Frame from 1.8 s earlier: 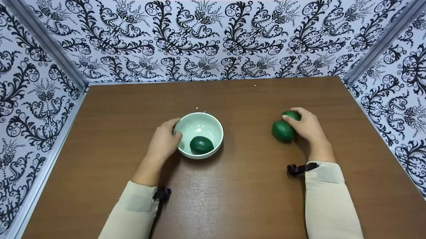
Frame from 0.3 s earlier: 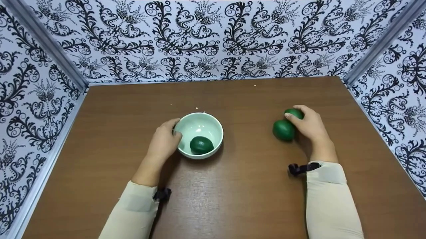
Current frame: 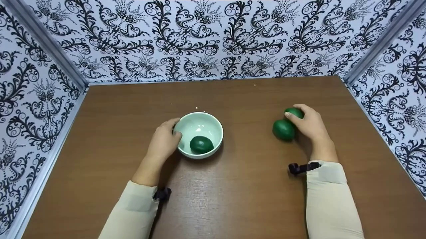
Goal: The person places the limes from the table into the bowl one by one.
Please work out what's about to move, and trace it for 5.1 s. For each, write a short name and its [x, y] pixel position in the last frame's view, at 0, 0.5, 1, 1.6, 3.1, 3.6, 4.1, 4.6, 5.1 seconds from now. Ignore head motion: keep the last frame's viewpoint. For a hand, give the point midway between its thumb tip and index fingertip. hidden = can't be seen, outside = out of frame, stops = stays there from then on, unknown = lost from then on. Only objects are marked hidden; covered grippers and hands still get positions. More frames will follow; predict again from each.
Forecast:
green lime: [294, 116] [294, 115] [294, 113] [294, 111] [292, 107] [291, 106] [289, 105] [287, 105] [285, 105]
right hand: [290, 111] [291, 110] [291, 108] [291, 106] [289, 102] [287, 101] [284, 100] [282, 100] [280, 100]

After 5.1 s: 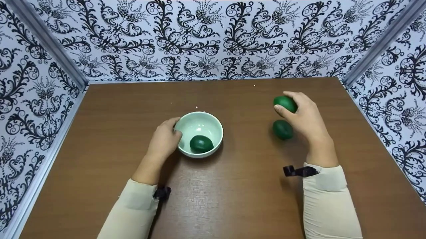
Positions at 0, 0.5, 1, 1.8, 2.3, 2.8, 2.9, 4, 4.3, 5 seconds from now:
green lime: [285, 105] [282, 105] [281, 105] [280, 105] [277, 105] [275, 106] [275, 106] [270, 107] [269, 108] [265, 110]
right hand: [280, 101] [277, 101] [276, 101] [274, 100] [271, 101] [269, 101] [269, 102] [265, 104] [263, 104] [259, 106]

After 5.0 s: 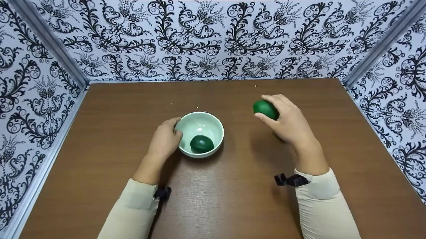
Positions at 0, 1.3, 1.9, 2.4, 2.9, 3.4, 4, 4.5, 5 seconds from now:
green lime: [266, 110] [258, 113] [254, 116] [250, 118] [247, 119] [245, 120] [242, 122] [240, 124] [237, 125]
right hand: [260, 107] [252, 111] [249, 113] [244, 116] [242, 117] [239, 119] [236, 121] [233, 123] [231, 124]

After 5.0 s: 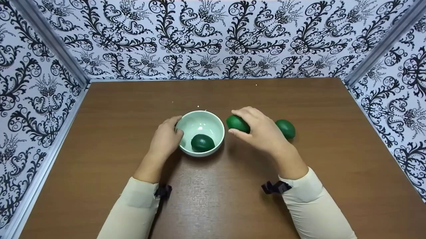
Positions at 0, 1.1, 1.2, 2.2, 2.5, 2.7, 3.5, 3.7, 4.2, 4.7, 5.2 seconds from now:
green lime: [238, 124] [232, 128] [232, 128] [226, 132] [225, 133] [224, 134] [218, 135] [216, 134] [212, 134] stops
right hand: [232, 123] [227, 127] [226, 127] [221, 132] [219, 134] [218, 135] [212, 135] [211, 134] [207, 134] stops

